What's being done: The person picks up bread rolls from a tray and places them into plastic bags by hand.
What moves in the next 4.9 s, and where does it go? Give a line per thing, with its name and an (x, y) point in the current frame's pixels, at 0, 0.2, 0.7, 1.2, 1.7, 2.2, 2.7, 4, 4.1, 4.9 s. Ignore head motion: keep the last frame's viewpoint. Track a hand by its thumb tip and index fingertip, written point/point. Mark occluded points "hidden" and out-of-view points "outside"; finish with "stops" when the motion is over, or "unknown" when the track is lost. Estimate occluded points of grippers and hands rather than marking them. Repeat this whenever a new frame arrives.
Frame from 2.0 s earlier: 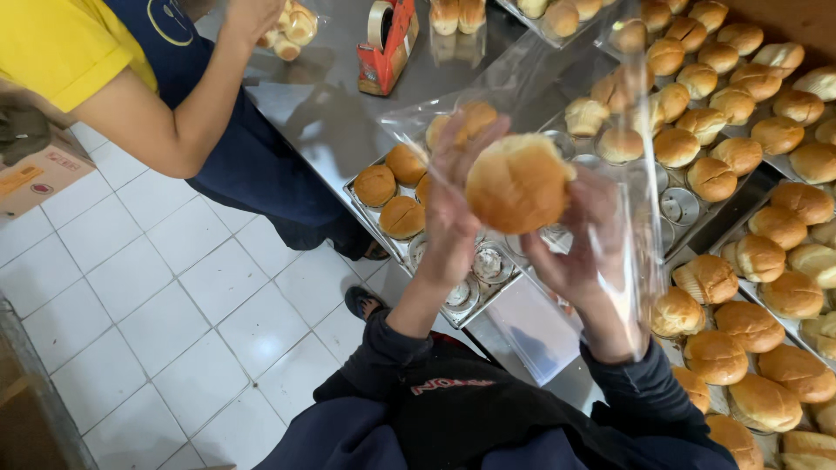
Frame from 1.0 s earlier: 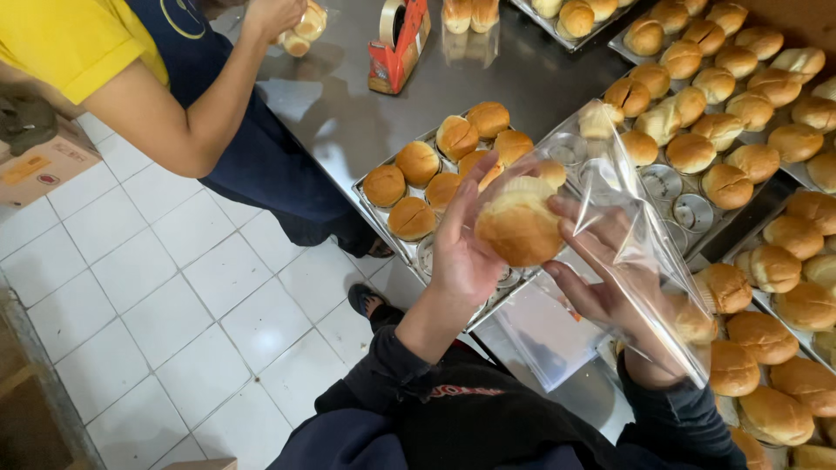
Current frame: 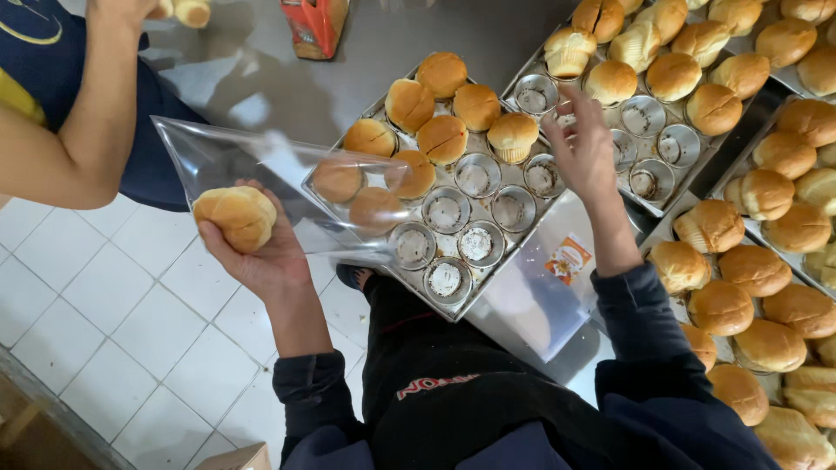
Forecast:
clear plastic bag: (281, 189) (296, 176) (303, 162) (468, 168) (576, 268) (535, 298) (571, 343) (464, 115) (422, 106) (535, 96)
golden bread roll: (235, 217) (248, 199) (261, 187) (401, 193) (486, 317) (457, 332) hidden (435, 70) (388, 62) (485, 55)
golden bread roll: (512, 134) (512, 134) (516, 141) (484, 174) (570, 236) (485, 252) (492, 294) (401, 127) (364, 120) (453, 119)
golden bread roll: (610, 81) (610, 81) (610, 81) (610, 81) (610, 81) (610, 81) (610, 81) (610, 81) (610, 81) (596, 163)
left hand: (202, 230)/(217, 204) (204, 215)/(228, 189) (225, 196)/(244, 178) (405, 199)/(358, 165) (394, 352)/(443, 240) (495, 313)/(483, 229) (521, 400)/(502, 233) (389, 122)/(397, 108) (352, 110)/(351, 97) (438, 134)/(436, 102)
right hand: (544, 128)/(565, 98) (496, 163)/(523, 108) (510, 171)/(522, 126) (484, 223)/(532, 159) (543, 245)/(630, 182) (502, 288)/(504, 259) (546, 360)/(533, 337) (564, 191)/(543, 173) (635, 141)/(619, 123) (601, 199)/(643, 126)

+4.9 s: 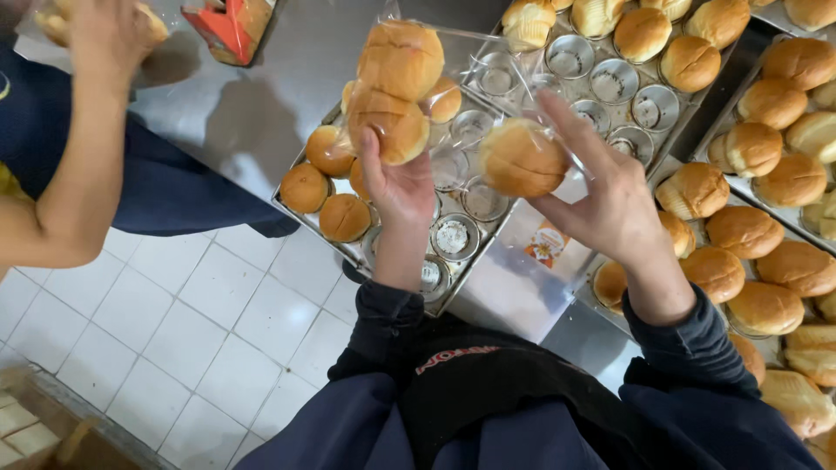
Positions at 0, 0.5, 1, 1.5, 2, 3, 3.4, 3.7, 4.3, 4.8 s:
clear plastic bag: (451, 98) (460, 155) (464, 148) (446, 152) (348, 124) (311, 113) (397, 174) (405, 174) (494, 365) (473, 318)
golden bread roll: (400, 60) (420, 96) (407, 87) (420, 95) (300, 88) (230, 82) (327, 144) (338, 146) (420, 353) (401, 304)
golden bread roll: (388, 127) (382, 159) (381, 147) (375, 145) (285, 139) (233, 148) (310, 219) (315, 219) (418, 413) (400, 359)
golden bread roll: (522, 158) (469, 218) (466, 204) (436, 199) (335, 153) (303, 150) (397, 230) (396, 240) (487, 419) (459, 357)
golden bread roll: (528, 22) (528, 22) (528, 22) (528, 22) (528, 22) (498, 160) (478, 185) (444, 204) (505, 355) (459, 292)
left hand: (364, 148)/(365, 113) (356, 187)/(384, 130) (343, 174)/(377, 137) (363, 155)/(378, 129) (304, 146)/(323, 137) (268, 156)/(278, 138) (400, 240)/(335, 192) (416, 245)/(333, 198) (359, 336)/(434, 321) (454, 340)/(502, 365)
right hand: (532, 194)/(552, 119) (474, 247)/(477, 186) (462, 235)/(490, 184) (427, 223)/(444, 180) (432, 226)/(392, 156) (490, 194)/(515, 102) (449, 223)/(503, 156) (432, 227)/(460, 186) (535, 385)/(509, 352) outside/(528, 415)

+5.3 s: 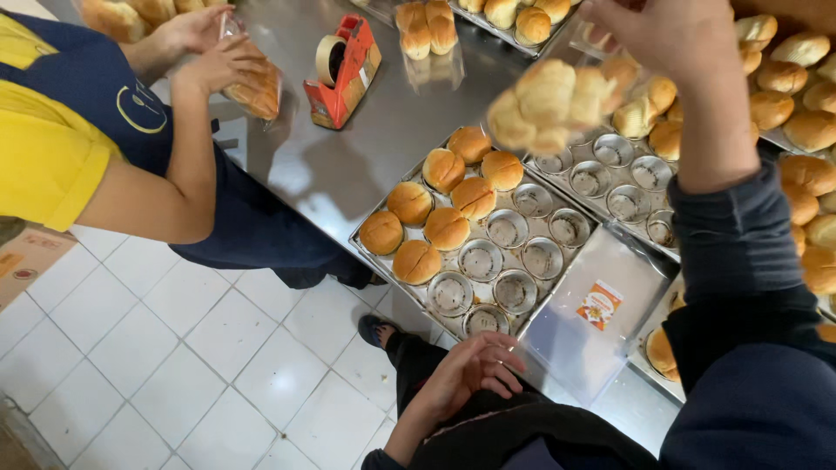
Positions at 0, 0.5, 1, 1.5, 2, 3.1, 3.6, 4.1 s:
clear plastic bag: (555, 98) (494, 82) stops
clear plastic bag: hidden (592, 310) (601, 309) (612, 301) (605, 317) (511, 311) (482, 239) (522, 222)
left hand: (485, 343)/(520, 354) (568, 401)/(568, 383) (587, 386)/(575, 369) (604, 369)/(608, 351) (611, 360)/(600, 368) (568, 376)/(543, 365) (544, 303)/(557, 283) (630, 326)/(675, 325)
right hand: (589, 24)/(597, 51) (551, 416)/(537, 392) (662, 383)/(656, 361) (606, 387)/(608, 383) (605, 414)/(601, 414) (676, 370)/(743, 346) (572, 362)/(561, 335) (503, 251)/(490, 217)

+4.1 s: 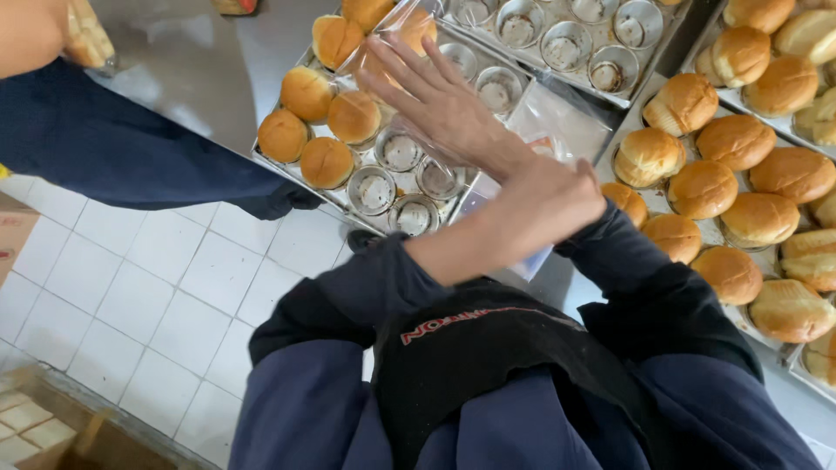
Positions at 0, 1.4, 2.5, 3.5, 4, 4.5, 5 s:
clear plastic bag: (425, 98) (178, 132) (285, 129) (509, 57) (485, 4) (495, 8) (528, 66)
golden bread roll: (327, 162) (342, 138) (436, 154) (413, 67) (417, 71) (422, 51) (449, 110)
left hand: (545, 194)/(594, 184) (24, 273)/(46, 235) (47, 212)/(95, 153) (367, 185)/(275, 22) (337, 174)/outside (364, 164)/outside (456, 157)/outside
right hand: (393, 135)/(365, 93) (374, 179)/(339, 115) (450, 208)/(472, 129) (453, 141)/(493, 65) (455, 136)/(516, 50) (439, 122)/(516, 10) (458, 181)/(533, 75)

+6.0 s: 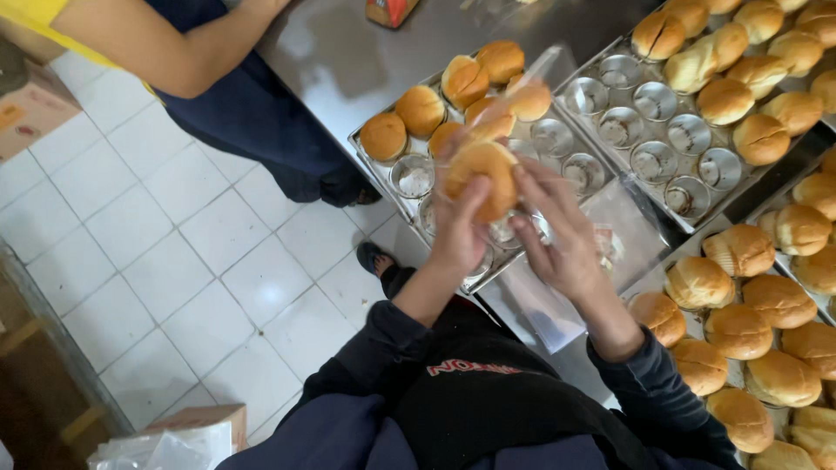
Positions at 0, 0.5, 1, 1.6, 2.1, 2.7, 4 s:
clear plastic bag: (522, 170) (279, 175) (351, 113) (547, 88) (619, 114) (654, 124) (688, 302)
golden bread roll: (479, 180) (240, 194) (315, 140) (465, 99) (538, 110) (576, 122) (585, 304)
golden bread roll: (447, 141) (447, 141) (477, 165) (672, 180) (664, 152) (665, 173) (611, 249)
left hand: (479, 178)/(462, 142) (205, 199)/(221, 183) (282, 142)/(293, 128) (446, 94)/(455, 77) (531, 92)/(523, 80) (572, 121)/(554, 77) (646, 333)/(686, 181)
right hand: (516, 229)/(515, 183) (471, 174)/(449, 125) (477, 193)/(491, 125) (668, 215)/(714, 154) (656, 195)/(711, 141) (633, 206)/(709, 187) (622, 319)/(655, 267)

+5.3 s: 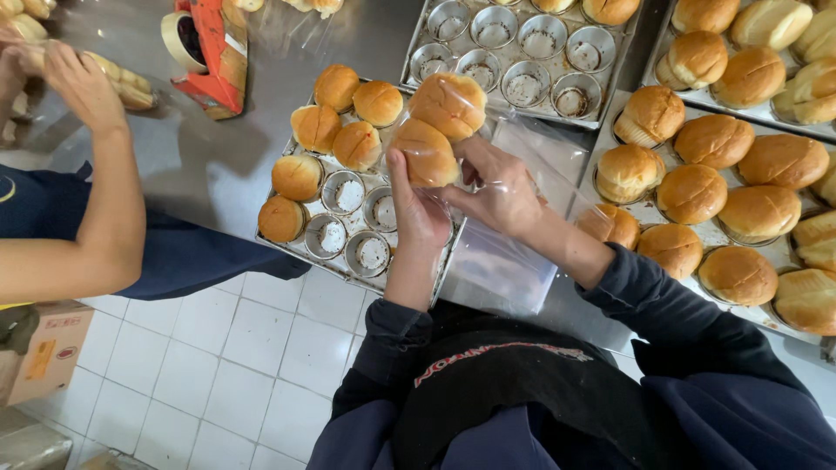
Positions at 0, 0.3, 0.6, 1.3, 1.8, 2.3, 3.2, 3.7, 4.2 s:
clear plastic bag: (490, 150) (488, 146) (394, 121) (339, 88) (419, 85) (414, 145) (279, 154) (369, 50) (363, 137)
golden bread roll: (448, 106) (434, 100) (375, 86) (286, 70) (370, 44) (397, 74) (231, 121) (281, 21) (301, 92)
golden bread roll: (423, 153) (419, 150) (367, 136) (294, 123) (355, 118) (348, 123) (228, 161) (289, 106) (297, 177)
golden bread roll: (610, 8) (610, 8) (610, 8) outside (461, 140) (395, 175) (273, 174) (374, 93) (389, 184)
golden bread roll: outside outside outside outside outside outside outside (479, 40) (462, 129)
left hand: (389, 155)/(416, 139) (401, 149)/(418, 137) (340, 133)/(357, 119) (276, 127)/(278, 111) (343, 136)/(364, 92) (360, 147)/(352, 121) (135, 60)/(152, 80) (328, 110)/(319, 103) (405, 186)/(315, 171)
right hand: (441, 193)/(449, 166) (466, 196)/(458, 151) (519, 180)/(480, 161) outside (472, 181)/(462, 92) (387, 207)/(398, 144) (561, 4)/outside (443, 99)/(483, 16) (435, 168)/(465, 141)

